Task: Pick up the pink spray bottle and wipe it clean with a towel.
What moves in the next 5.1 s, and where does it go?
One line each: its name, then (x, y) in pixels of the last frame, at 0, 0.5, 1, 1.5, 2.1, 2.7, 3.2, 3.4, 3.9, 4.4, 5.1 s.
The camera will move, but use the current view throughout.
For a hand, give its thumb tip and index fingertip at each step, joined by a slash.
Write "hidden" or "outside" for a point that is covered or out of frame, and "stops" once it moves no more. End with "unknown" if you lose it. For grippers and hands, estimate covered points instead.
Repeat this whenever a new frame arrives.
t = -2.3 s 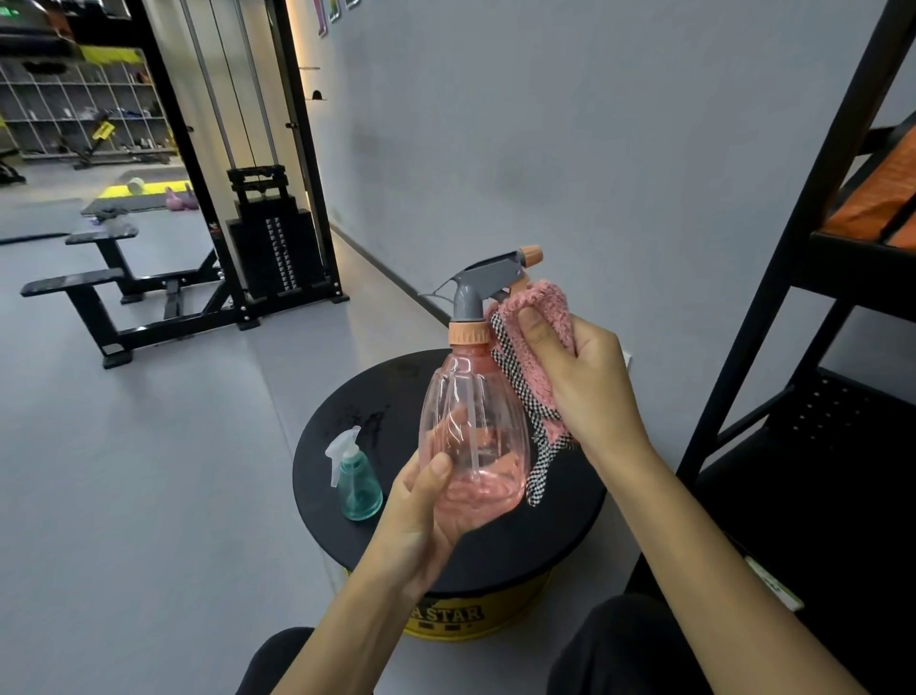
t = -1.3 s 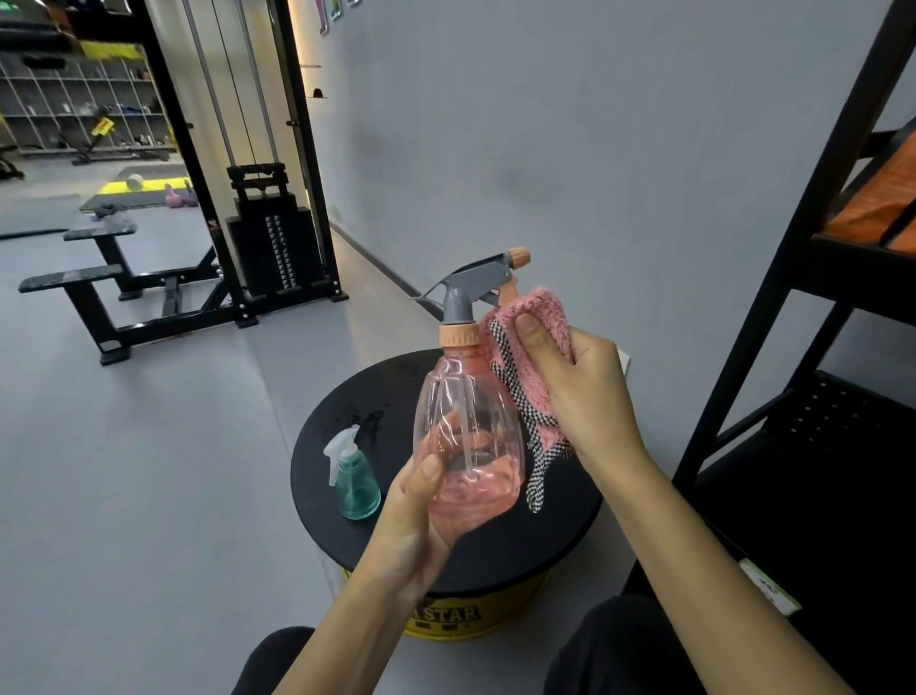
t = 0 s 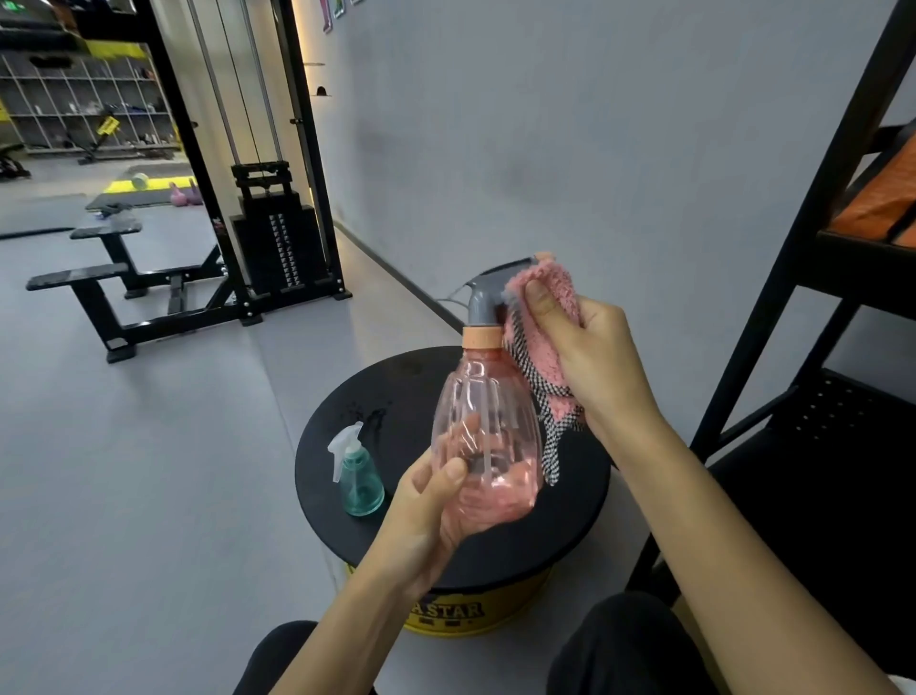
pink spray bottle with gray trigger head: (485, 421) (481, 425) (463, 408) (474, 423) (470, 436) stops
pink towel with checkered trim: (540, 341) (530, 356) (525, 363) (505, 265) (483, 293) (491, 284) (454, 308) (501, 287) (482, 288) (455, 296) (475, 291)
left hand: (482, 455)/(500, 422) (483, 462)/(495, 424) (457, 441)/(474, 407) (471, 470)/(482, 424) (467, 487)/(469, 429) (465, 481)/(476, 426) (478, 478)/(483, 420) (468, 485)/(482, 427) (470, 479)/(485, 425) (476, 475)/(483, 419) (470, 482)/(483, 427)
right hand: (523, 278)/(523, 329) (518, 292)/(523, 347) (542, 301)/(519, 346) (493, 252)/(488, 258) (466, 292)/(481, 303) (473, 272)/(490, 298) (435, 296)/(454, 298) (484, 269)/(503, 298) (465, 269)/(505, 307) (437, 282)/(453, 288) (456, 281)/(473, 290)

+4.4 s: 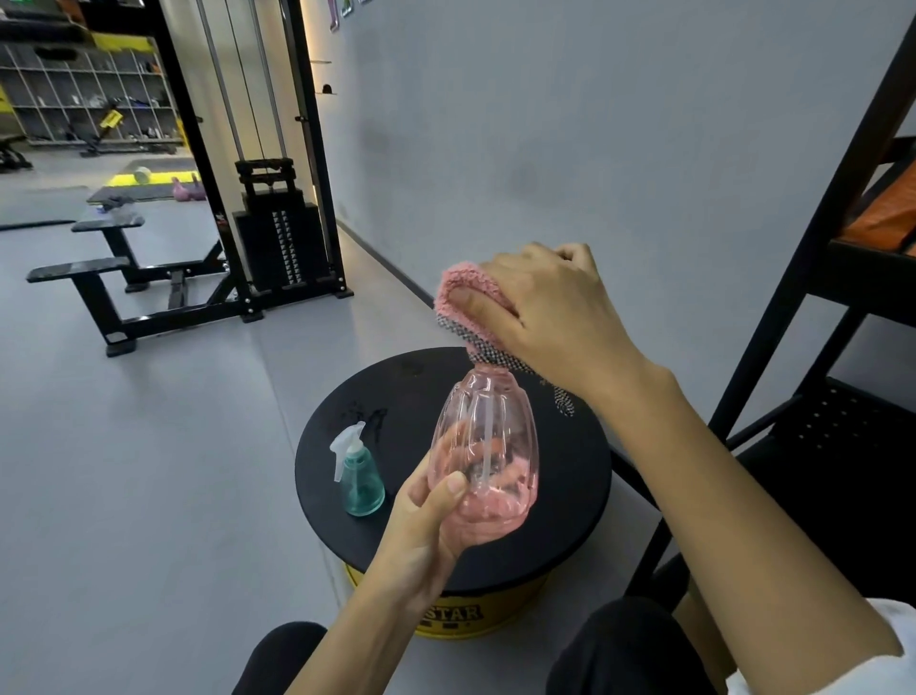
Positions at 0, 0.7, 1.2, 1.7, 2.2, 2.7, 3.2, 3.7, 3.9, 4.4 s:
pink spray bottle with gray trigger head: (487, 436) (482, 441) (487, 445) (495, 441) (484, 445) (496, 446) (497, 447) (489, 443) (491, 456) (495, 451)
pink towel with checkered trim: (467, 298) (487, 294) (474, 304) (459, 309) (503, 294) (477, 309) (473, 311) (505, 294) (461, 321) (468, 316)
left hand: (487, 479)/(491, 422) (480, 487)/(491, 430) (485, 491)/(488, 434) (495, 480)/(489, 424) (481, 488)/(493, 434) (495, 493)/(498, 435) (498, 491)/(507, 435) (489, 488)/(490, 434) stops
right hand: (450, 283)/(464, 289) (469, 283)/(484, 292) (458, 292)/(474, 302) (443, 293)/(462, 299) (476, 283)/(495, 295) (463, 301)/(492, 321) (461, 302)/(481, 305) (481, 275)/(508, 315) (446, 307)/(498, 339) (456, 298)/(489, 324)

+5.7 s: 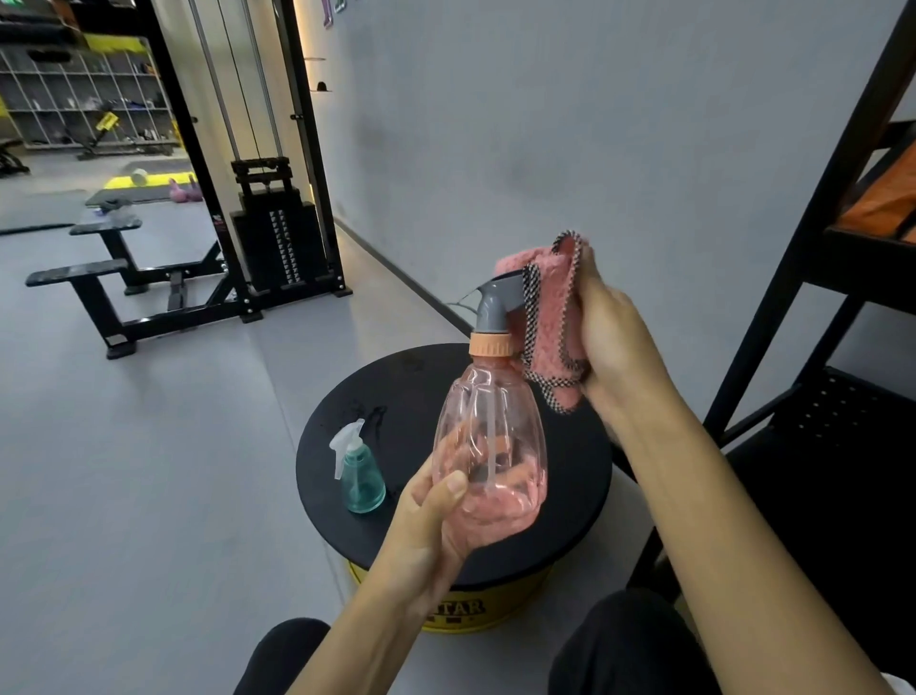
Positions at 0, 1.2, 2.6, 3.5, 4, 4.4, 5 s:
pink spray bottle with gray trigger head: (491, 428) (495, 436) (453, 382) (474, 389) (468, 392) (465, 404) (430, 423)
pink towel with checkered trim: (551, 318) (543, 312) (511, 405) (530, 430) (527, 449) (513, 458) (487, 498)
left hand: (486, 478)/(499, 419) (496, 485)/(506, 426) (460, 428)/(452, 404) (492, 455)/(463, 403) (481, 467)/(457, 404) (479, 476)/(449, 411) (454, 477)/(413, 424)
right hand: (577, 243)/(519, 288) (578, 243)/(540, 299) (516, 397)/(476, 391) (535, 399)/(496, 396) (538, 421)/(495, 410) (510, 427)/(468, 425) (493, 465)/(458, 466)

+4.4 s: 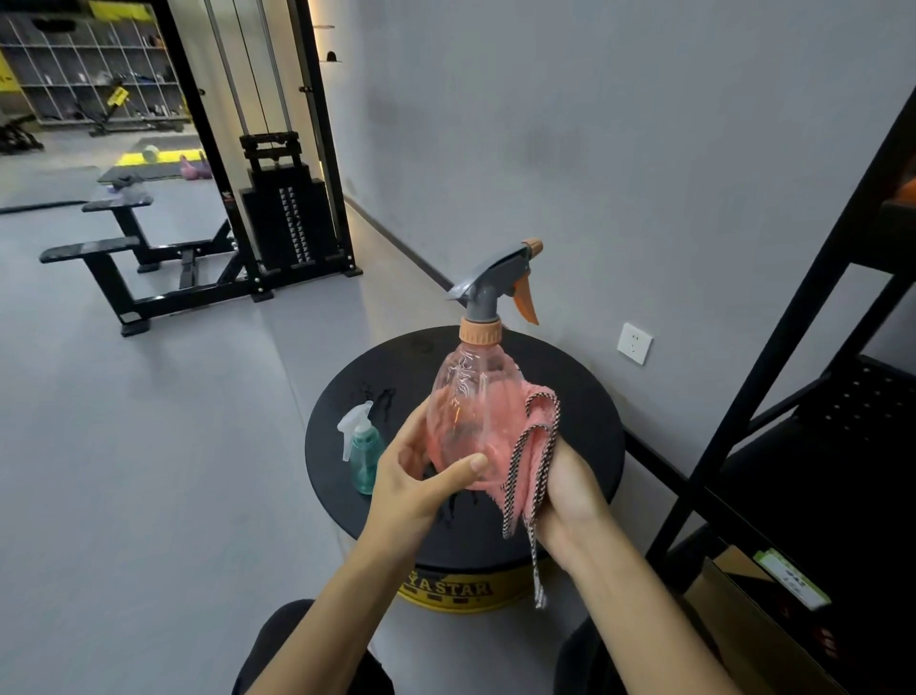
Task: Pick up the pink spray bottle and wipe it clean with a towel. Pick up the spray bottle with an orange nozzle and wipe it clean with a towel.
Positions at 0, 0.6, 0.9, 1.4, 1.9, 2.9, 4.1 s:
pink spray bottle with gray trigger head: (477, 390) (436, 400) (424, 416) (420, 424) (421, 441) (422, 449) (429, 415)
pink towel with checkered trim: (525, 447) (497, 487) (525, 473) (530, 446) (517, 432) (520, 439) (558, 423)
clear spray bottle with white head and orange nozzle: hidden (470, 413) (470, 413) (470, 413) (470, 413) (470, 413) (486, 425)
left hand: (490, 465)/(459, 396) (463, 465)/(422, 409) (448, 478)/(410, 420) (444, 479)/(411, 440) (448, 490)/(410, 463) (441, 493)/(394, 467) (499, 456)/(467, 431)
right hand: (524, 415)/(479, 412) (504, 453)/(468, 454) (542, 449)/(509, 444) (544, 428)/(516, 419) (531, 405)/(515, 414) (537, 428)/(513, 414) (574, 423)/(552, 404)

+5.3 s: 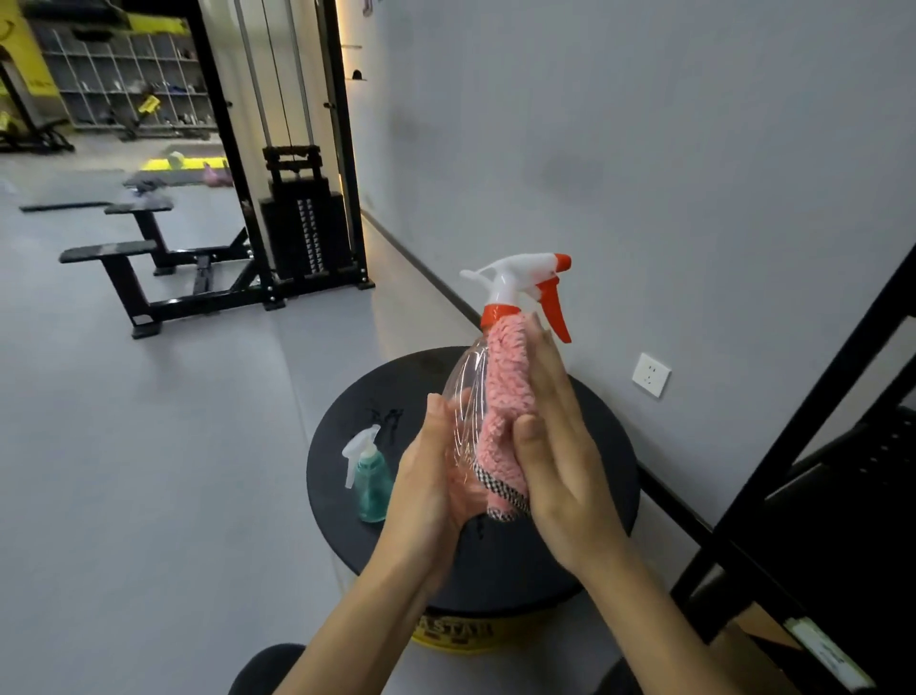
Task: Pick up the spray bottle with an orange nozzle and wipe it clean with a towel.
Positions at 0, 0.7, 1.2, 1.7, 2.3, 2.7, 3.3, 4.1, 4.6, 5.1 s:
pink towel with checkered trim: (505, 401) (514, 415) (515, 370) (516, 386) (529, 383) (519, 448) (524, 457) (580, 399) (544, 430) (524, 441)
clear spray bottle with white head and orange nozzle: (472, 394) (480, 392) (480, 388) (479, 397) (485, 395) (487, 380) (485, 382) (520, 404) (497, 396) (484, 379)
left hand: (448, 403)/(498, 390) (451, 388)/(498, 383) (469, 390)/(519, 375) (466, 384)/(497, 391) (468, 387)/(502, 389) (456, 392)/(505, 386) (445, 390)/(506, 395) (531, 454)/(543, 419) (506, 427)/(530, 404) (469, 394)/(508, 384)
right hand: (524, 398)/(530, 309) (529, 412)/(554, 319) (529, 347)/(549, 271) (532, 358)/(541, 280) (541, 358)/(573, 274) (524, 461)/(565, 367) (528, 465)/(560, 371) (596, 387)/(588, 326) (559, 422)/(584, 336) (537, 438)/(560, 349)

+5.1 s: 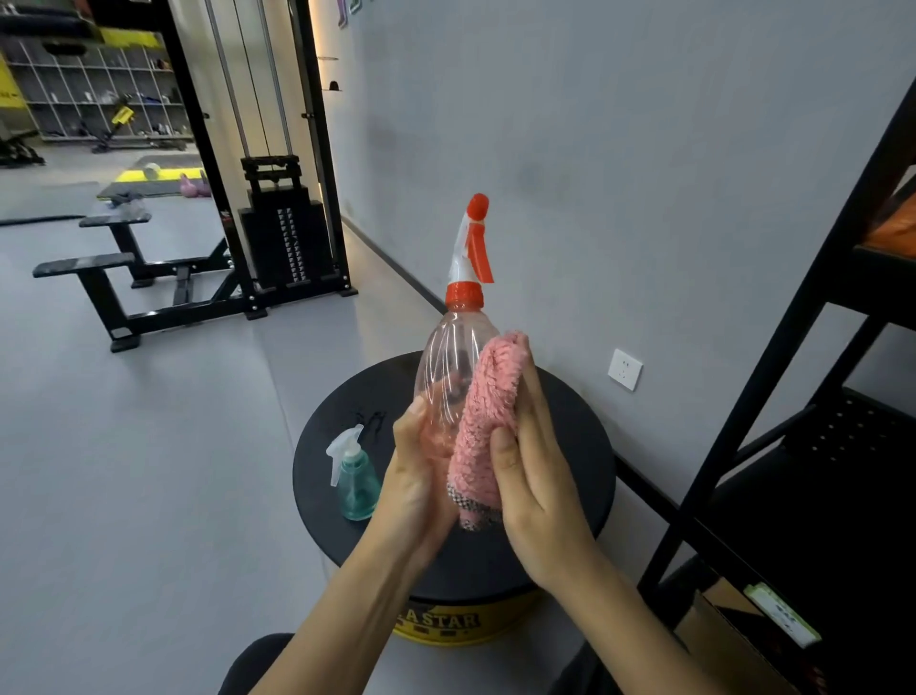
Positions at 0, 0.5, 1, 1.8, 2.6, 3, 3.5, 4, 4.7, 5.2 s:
pink towel with checkered trim: (484, 420) (472, 428) (467, 418) (484, 433) (506, 377) (484, 434) (476, 440) (478, 428) (485, 451) (508, 399)
clear spray bottle with white head and orange nozzle: (452, 370) (447, 374) (438, 374) (462, 381) (465, 398) (457, 386) (451, 379) (449, 379) (455, 387) (463, 387)
left hand: (436, 381)/(476, 375) (427, 395)/(479, 380) (417, 393)/(468, 386) (471, 410)/(492, 397) (460, 415)/(503, 403) (432, 400)/(487, 400) (424, 394)/(492, 397) (420, 400)/(483, 396) (460, 407)/(492, 406) (461, 412)/(486, 396)
right hand: (493, 415)/(515, 338) (485, 424)/(505, 346) (473, 410)/(501, 331) (490, 436)/(525, 357) (507, 376)/(529, 307) (486, 440)/(519, 352) (484, 444)/(514, 358) (481, 426)/(509, 338) (493, 454)/(519, 374) (516, 390)/(516, 329)

